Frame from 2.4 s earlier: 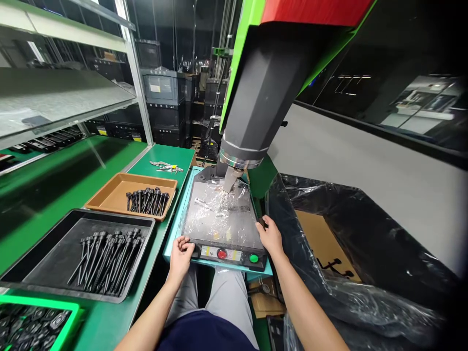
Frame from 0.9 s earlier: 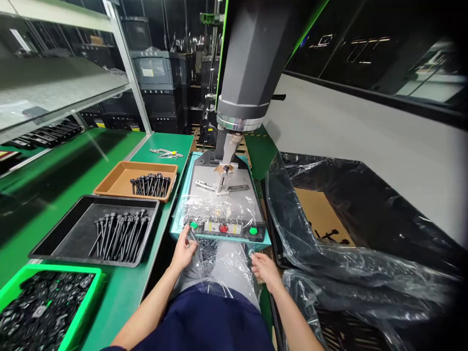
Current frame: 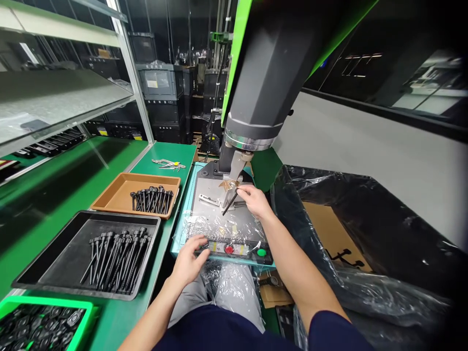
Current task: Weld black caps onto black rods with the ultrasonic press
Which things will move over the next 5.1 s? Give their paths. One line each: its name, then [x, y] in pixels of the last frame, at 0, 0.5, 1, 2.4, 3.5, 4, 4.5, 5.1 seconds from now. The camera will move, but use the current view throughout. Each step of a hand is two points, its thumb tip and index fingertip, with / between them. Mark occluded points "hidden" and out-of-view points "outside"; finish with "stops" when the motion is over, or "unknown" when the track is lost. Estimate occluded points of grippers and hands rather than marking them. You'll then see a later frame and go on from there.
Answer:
black rod: [230, 202] [230, 224] [202, 220] hidden hidden hidden hidden hidden
left hand: [208, 251]/[209, 242] [225, 238]/[226, 242] [201, 233]/[199, 235] unknown
right hand: [236, 190]/[234, 190] [243, 216]/[237, 213] [210, 217]/[209, 208] unknown

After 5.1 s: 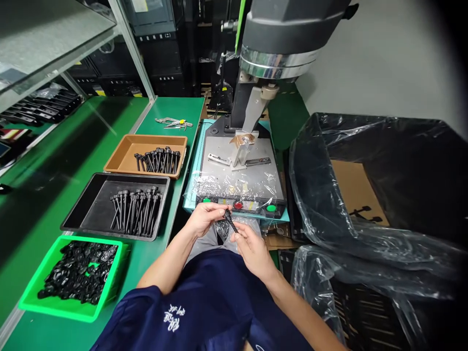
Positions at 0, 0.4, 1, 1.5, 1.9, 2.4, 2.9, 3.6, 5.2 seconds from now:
clear plastic film: [234, 195] [234, 195] [234, 195] [234, 195] [234, 195] [243, 202] [239, 201] [243, 179] [237, 165]
black rod: [231, 222] [236, 224] [250, 189] [245, 156] [248, 145] [246, 145] [244, 148] stops
small black cap: [227, 212] [232, 213] [245, 179] [246, 144] [246, 137] [245, 138] [245, 137] hidden hidden
left hand: [226, 211]/[227, 207] [231, 213]/[233, 208] [250, 182]/[247, 178] [249, 147]/[248, 144] [246, 140]/[245, 138] [247, 138]/[244, 138] [219, 163]/[219, 163] [248, 147]/[239, 153] unknown
right hand: [236, 233]/[232, 225] [238, 232]/[234, 224] [254, 200]/[250, 188] [261, 176]/[266, 164] [269, 196]/[271, 185] [275, 200]/[278, 190] [269, 183]/[272, 182] [257, 172]/[259, 162] [294, 137]/[288, 138]

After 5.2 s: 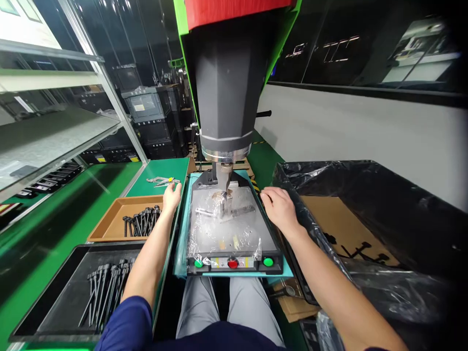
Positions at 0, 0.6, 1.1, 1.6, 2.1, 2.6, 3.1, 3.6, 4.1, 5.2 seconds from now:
clear plastic film: [223, 219] [229, 226] [229, 229] [229, 231] [224, 233] [224, 233] [224, 233] [224, 233] [222, 236] [220, 245]
right hand: [262, 194]/[259, 193] [261, 237]/[257, 231] [267, 250]/[263, 243] [275, 258]/[272, 250] [272, 272]/[283, 264] [269, 262]/[279, 260] [273, 268]/[280, 262] [258, 260]/[260, 267] [249, 263]/[253, 263] [247, 216]/[245, 211]

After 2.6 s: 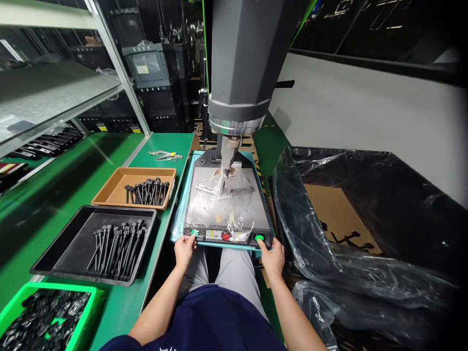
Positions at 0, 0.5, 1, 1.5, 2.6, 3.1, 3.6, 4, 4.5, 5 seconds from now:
clear plastic film: [221, 207] [221, 207] [221, 207] [219, 211] [216, 219] stops
black rod: [223, 182] [223, 182] [223, 182] [223, 182] [223, 182] [226, 179] [225, 210] [227, 214] [201, 223] [136, 242]
small black cap: hidden hidden hidden hidden [226, 171] [229, 169] [244, 197] [238, 202] [203, 212] [135, 229]
left hand: [195, 233]/[194, 241] [195, 234]/[193, 242] [187, 235]/[188, 238] [181, 235]/[180, 237] [194, 268]/[191, 272] [199, 262]/[197, 260] [217, 224]/[215, 211] [216, 233]/[216, 235] [197, 242]/[198, 246] [129, 256]/[132, 250]
right hand: [260, 238]/[270, 237] [262, 243]/[270, 239] [250, 234]/[251, 241] [242, 236]/[245, 236] [247, 194]/[245, 189] [230, 172]/[229, 168] [249, 197]/[245, 193] [241, 205]/[238, 198] [203, 215]/[206, 208] [174, 230]/[174, 228]

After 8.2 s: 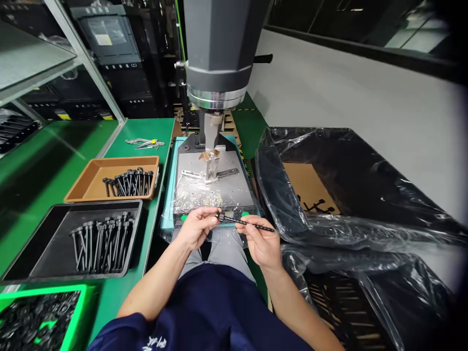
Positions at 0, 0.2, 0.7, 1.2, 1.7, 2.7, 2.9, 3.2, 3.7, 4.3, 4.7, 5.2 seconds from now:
clear plastic film: [205, 203] [205, 203] [205, 203] [205, 203] [205, 203] [205, 203] [205, 203] [205, 203] [214, 207] [214, 204] [216, 202] [207, 197]
black rod: [246, 223] [236, 223] [224, 221] [223, 226] [226, 227] [211, 170] [214, 165] [212, 163] stops
small black cap: [219, 214] [211, 215] [214, 215] [215, 215] [219, 215] [207, 159] [212, 155] stops
left hand: [218, 219]/[214, 209] [212, 221]/[207, 212] [212, 223]/[209, 215] [214, 220]/[211, 213] [218, 218]/[216, 213] [211, 162]/[207, 159] [212, 157]/[212, 155] [212, 155]/[211, 154] [194, 156]/[194, 154] [228, 195]/[232, 187] [233, 188]/[223, 187] [201, 171]/[192, 175]
right hand: [249, 225]/[250, 222] [237, 224]/[238, 221] [227, 222]/[231, 222] [231, 234]/[225, 230] [225, 230]/[221, 224] [228, 210]/[227, 202] [229, 217]/[228, 211] [233, 223]/[230, 219] [253, 209]/[253, 206] [247, 195]/[245, 195] [248, 182]/[249, 178] [228, 169]/[229, 173]

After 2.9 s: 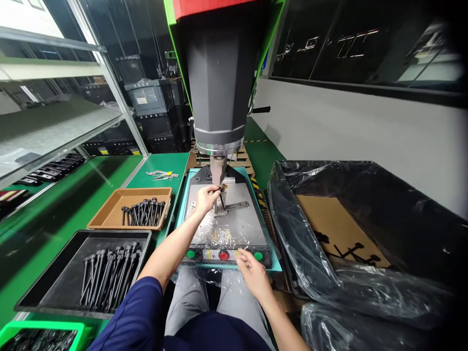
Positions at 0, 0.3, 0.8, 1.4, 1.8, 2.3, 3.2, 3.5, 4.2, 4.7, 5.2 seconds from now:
clear plastic film: [218, 244] [218, 244] [224, 243] [221, 242] [222, 241] [213, 233] [215, 216] [216, 218] [216, 223] stops
left hand: [219, 192]/[220, 189] [219, 189]/[219, 188] [202, 190]/[203, 188] [236, 231]/[241, 223] [240, 225]/[231, 222] [208, 206]/[199, 209] [198, 184]/[195, 191] [195, 183]/[191, 189] [177, 237]/[176, 230] [191, 251]/[176, 234] [192, 249]/[179, 232]
right hand: [238, 258]/[236, 250] [242, 266]/[239, 259] [265, 250]/[265, 247] [258, 233]/[256, 232] [256, 220]/[257, 215] [234, 205]/[236, 208] [220, 174]/[222, 176] [221, 168]/[224, 172] [269, 247]/[273, 240] [257, 253]/[270, 245] [257, 254]/[270, 246]

